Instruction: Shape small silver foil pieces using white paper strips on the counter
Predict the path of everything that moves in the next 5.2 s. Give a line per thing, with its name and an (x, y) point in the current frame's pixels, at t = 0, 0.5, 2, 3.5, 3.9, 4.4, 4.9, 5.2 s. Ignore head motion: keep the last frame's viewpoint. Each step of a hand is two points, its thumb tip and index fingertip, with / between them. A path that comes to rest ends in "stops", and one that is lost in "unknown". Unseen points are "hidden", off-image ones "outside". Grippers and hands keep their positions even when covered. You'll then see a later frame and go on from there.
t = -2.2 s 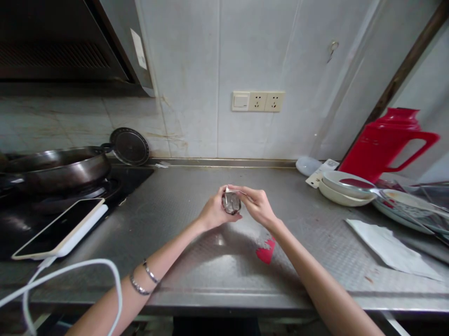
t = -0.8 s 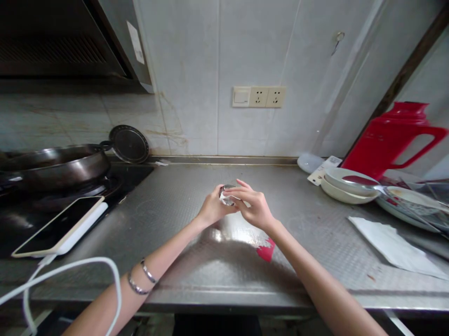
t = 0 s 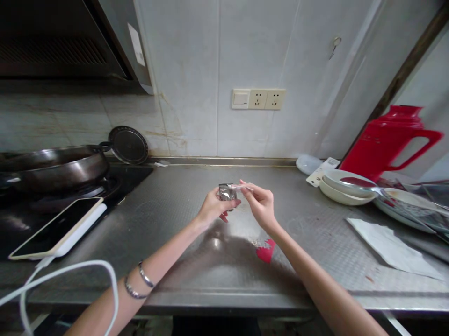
small white paper strip: (234, 187) (227, 189) (237, 184) (236, 181) (232, 187) (238, 182) (230, 195) (235, 184)
left hand: (242, 201)/(233, 193) (243, 204)/(236, 198) (243, 208)/(231, 190) (243, 211)/(230, 187) (245, 211)/(231, 190) (245, 214)/(231, 190) (244, 212)/(233, 191) (246, 210)/(234, 193)
right hand: (242, 190)/(234, 188) (238, 195)/(227, 190) (241, 184)/(235, 186) (241, 184)/(236, 189) (239, 190)/(231, 189) (246, 184)/(239, 190) (238, 195)/(228, 195) (240, 187)/(233, 184)

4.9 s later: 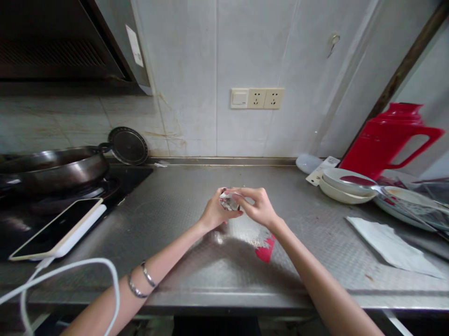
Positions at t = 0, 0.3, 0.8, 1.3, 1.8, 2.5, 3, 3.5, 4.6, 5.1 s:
small shiny silver faceted container: (229, 201) (231, 198) (224, 193) (224, 198) (225, 192) (224, 191) (225, 192) (228, 196) (230, 202) (229, 204)
small white paper strip: (228, 195) (233, 183) (223, 193) (223, 195) (236, 183) (244, 176) (232, 181) (236, 185) (233, 195) (225, 195)
left hand: (243, 212)/(231, 191) (244, 210)/(233, 193) (239, 201)/(229, 192) (236, 208)/(230, 196) (237, 201)/(228, 190) (237, 201)/(226, 189) (239, 204)/(229, 185) (238, 214)/(228, 180) (243, 217)/(230, 193) (243, 218)/(236, 195)
right hand: (235, 195)/(226, 195) (238, 187)/(231, 183) (234, 200)/(222, 196) (231, 203)/(221, 198) (241, 188)/(231, 187) (248, 179)/(245, 191) (229, 198)/(226, 185) (236, 183)/(228, 192) (236, 193)/(233, 203) (232, 200)/(223, 200)

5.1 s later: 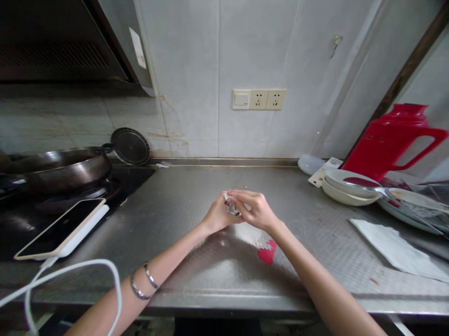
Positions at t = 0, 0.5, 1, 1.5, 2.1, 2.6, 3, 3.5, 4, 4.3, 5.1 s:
small shiny silver faceted container: (232, 205) (230, 201) (226, 195) (226, 199) (228, 197) (228, 194) (233, 195) (231, 196) (231, 198) (228, 195) (232, 199)
small white paper strip: (227, 196) (230, 198) (230, 189) (224, 193) (238, 183) (235, 185) (242, 182) (242, 185) (239, 185) (245, 179) (240, 181)
left hand: (246, 219)/(238, 196) (243, 215)/(232, 195) (240, 203)/(229, 192) (240, 209)/(233, 198) (241, 208)/(230, 197) (240, 206)/(227, 183) (240, 220)/(224, 176) (242, 216)/(232, 185) (243, 216)/(233, 188) (240, 212)/(229, 187) (243, 216)/(235, 193)
right hand: (235, 202)/(226, 201) (236, 197)/(233, 207) (238, 192)/(231, 192) (233, 199)/(224, 198) (244, 184)/(240, 188) (232, 200)/(228, 183) (239, 187)/(233, 187) (238, 185)/(238, 194) (241, 188)/(237, 191) (247, 182)/(244, 190) (245, 185)/(239, 189)

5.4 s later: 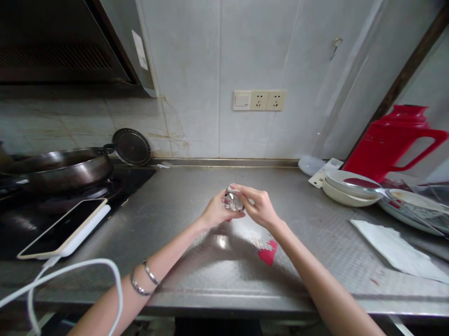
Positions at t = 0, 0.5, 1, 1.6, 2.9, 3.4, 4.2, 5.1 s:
small shiny silver faceted container: (233, 202) (231, 195) (228, 199) (232, 196) (227, 194) (232, 202) (242, 215) (233, 209)
small white paper strip: (232, 190) (238, 193) (229, 192) (239, 182) (234, 186) (222, 203) (260, 193) (242, 204)
left hand: (246, 214)/(238, 196) (243, 207)/(235, 195) (242, 208)/(235, 198) (245, 204)/(236, 197) (236, 198)/(232, 191) unknown
right hand: (239, 195)/(229, 189) (243, 191)/(237, 199) (238, 201)/(227, 197) (246, 186)/(240, 185) (238, 192)/(231, 193) (231, 218)/(221, 205) (267, 204)/(257, 196) (254, 219)/(243, 202)

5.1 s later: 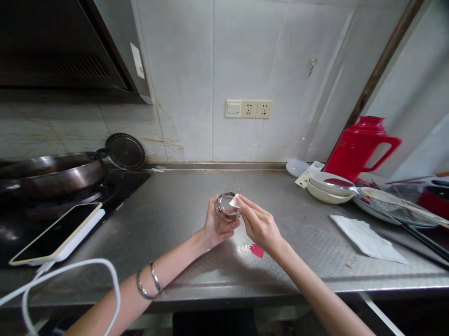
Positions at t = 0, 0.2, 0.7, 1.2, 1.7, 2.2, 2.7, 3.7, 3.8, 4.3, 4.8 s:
small shiny silver faceted container: (227, 207) (225, 205) (224, 202) (231, 203) (238, 204) (235, 211) (225, 204) (227, 201) (227, 201) (232, 206) (225, 203)
small white paper strip: (234, 202) (230, 210) (221, 219) (223, 222) (225, 219) (239, 199) (237, 202) (221, 213) (220, 213) (226, 207) (233, 200)
right hand: (246, 214)/(235, 199) (241, 223)/(232, 206) (232, 233)/(221, 218) (237, 235)/(225, 223) (239, 231)/(227, 221) (248, 205)/(239, 200) (243, 212)/(235, 204) (233, 227)/(222, 214) (232, 226)/(222, 213) (235, 221)/(227, 209) (242, 215)/(233, 204)

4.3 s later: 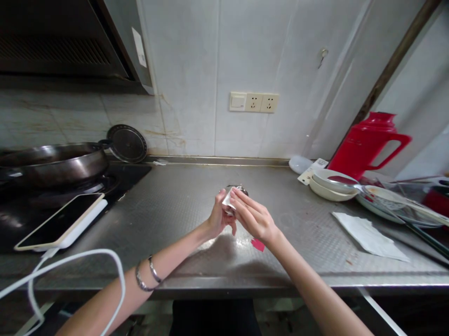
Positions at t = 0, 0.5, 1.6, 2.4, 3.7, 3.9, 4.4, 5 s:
small shiny silver faceted container: (234, 199) (228, 196) (224, 190) (221, 194) (222, 191) (219, 192) (224, 197) (224, 199)
small white paper strip: (229, 199) (237, 192) (216, 192) (221, 181) (217, 194) (216, 199) (226, 189) (223, 186)
left hand: (224, 188)/(238, 210) (217, 184)/(239, 206) (212, 184)/(224, 199) (214, 184)/(226, 201) (214, 186)/(220, 201) (210, 184)/(217, 198) (215, 185)/(230, 204) (217, 185)/(230, 203)
right hand: (238, 214)/(230, 201) (245, 207)/(236, 197) (222, 203)/(214, 196) (227, 191)/(218, 185) (226, 201)/(216, 197) (225, 201)/(217, 202) (235, 188)/(225, 184) (234, 194)/(223, 188)

